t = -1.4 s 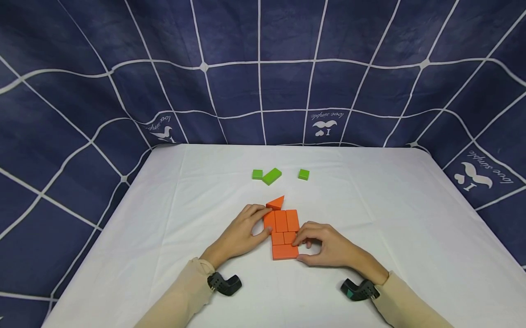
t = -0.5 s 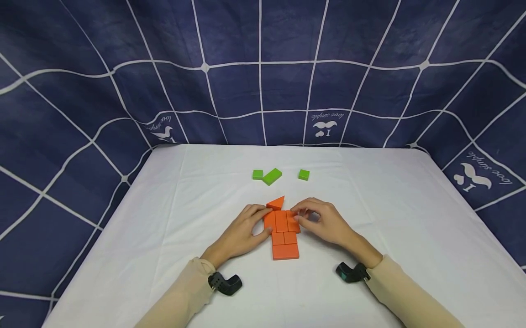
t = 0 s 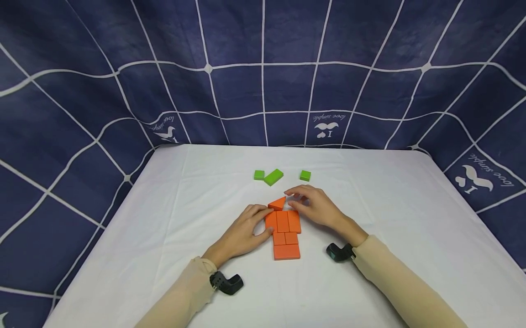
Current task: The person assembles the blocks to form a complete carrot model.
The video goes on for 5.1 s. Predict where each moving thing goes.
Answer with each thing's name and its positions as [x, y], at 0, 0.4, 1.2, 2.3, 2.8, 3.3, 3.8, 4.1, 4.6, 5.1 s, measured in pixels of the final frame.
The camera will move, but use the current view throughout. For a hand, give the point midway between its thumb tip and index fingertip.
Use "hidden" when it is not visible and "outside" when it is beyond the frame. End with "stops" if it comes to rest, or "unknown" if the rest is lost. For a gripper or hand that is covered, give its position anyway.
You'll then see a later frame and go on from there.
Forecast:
orange triangular block: [279, 204] [278, 204] [284, 203] [288, 225] [288, 247] [288, 262] stops
right hand: [285, 201] [281, 203] [289, 203] [296, 227] [295, 247] [295, 263] [296, 265] [296, 265] [296, 258] [295, 233]

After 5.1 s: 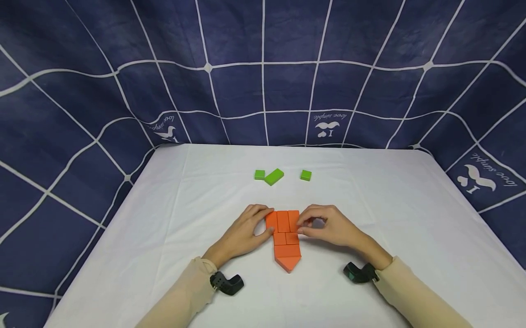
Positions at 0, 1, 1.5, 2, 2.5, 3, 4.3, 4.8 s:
green rectangular block: [275, 177] [275, 177] [273, 177] [275, 178] [279, 189] [281, 204] stops
right hand: [296, 233] [283, 178] [276, 171] [278, 177] [281, 189] [285, 205] [308, 174] [303, 183]

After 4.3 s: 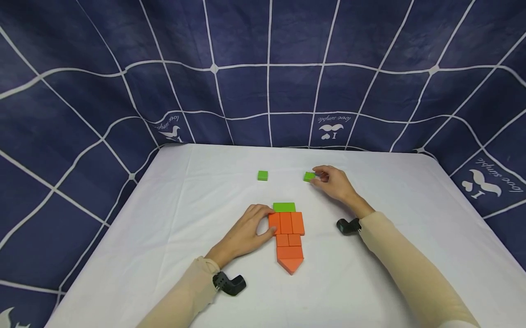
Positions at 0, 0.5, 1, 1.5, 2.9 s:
green square block: [310, 177] [305, 183] [297, 195] [296, 199] [295, 200]
right hand: [311, 176] [306, 184] [298, 198] [296, 204] [263, 177]

